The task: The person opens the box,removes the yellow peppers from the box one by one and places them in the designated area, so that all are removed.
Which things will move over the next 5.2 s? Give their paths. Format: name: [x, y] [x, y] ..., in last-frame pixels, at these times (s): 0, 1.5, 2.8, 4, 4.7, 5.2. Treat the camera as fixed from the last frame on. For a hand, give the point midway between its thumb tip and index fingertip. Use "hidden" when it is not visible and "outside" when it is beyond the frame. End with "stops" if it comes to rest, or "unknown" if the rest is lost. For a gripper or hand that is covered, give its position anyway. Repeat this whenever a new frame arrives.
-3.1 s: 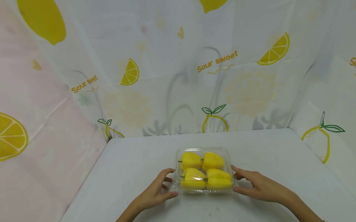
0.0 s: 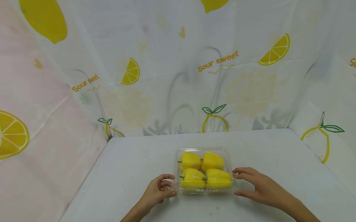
left hand: [172, 185] [172, 185] [174, 187] [173, 187] [173, 189] [173, 193]
right hand: [232, 188] [234, 191] [230, 149] [220, 136] [219, 141] [219, 145]

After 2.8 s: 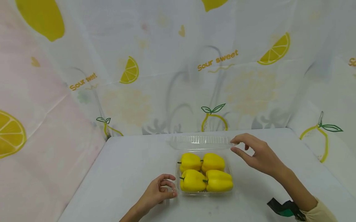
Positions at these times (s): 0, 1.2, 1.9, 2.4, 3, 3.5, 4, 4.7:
left hand: [173, 187] [173, 187] [172, 189] [172, 192] stops
right hand: [229, 148] [219, 135] [218, 141] [219, 144] [219, 148] [219, 148] [223, 151] [228, 164]

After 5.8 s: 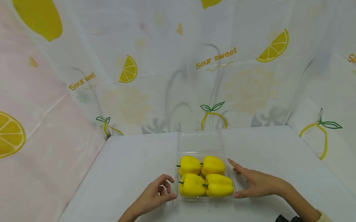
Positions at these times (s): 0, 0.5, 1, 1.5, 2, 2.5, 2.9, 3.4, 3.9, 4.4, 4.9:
yellow bell pepper: [193, 186] [193, 186] [193, 186] [193, 186] [192, 184] [192, 184] [192, 183] [192, 184] [191, 183] [188, 181] [185, 181]
left hand: [172, 190] [175, 184] [183, 184] [188, 186] [187, 184] [187, 184] [187, 184] [185, 183] [184, 183] [181, 179] [177, 178]

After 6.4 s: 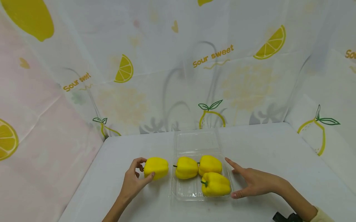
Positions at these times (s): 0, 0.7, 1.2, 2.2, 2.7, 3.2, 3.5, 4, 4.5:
left hand: [147, 167] [151, 169] [150, 167] [147, 164] [147, 163] [153, 165] [161, 169] [174, 177] [187, 184]

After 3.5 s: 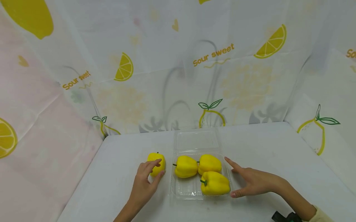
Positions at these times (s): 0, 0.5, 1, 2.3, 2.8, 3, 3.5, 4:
left hand: [160, 167] [174, 176] [186, 183] [205, 187] stops

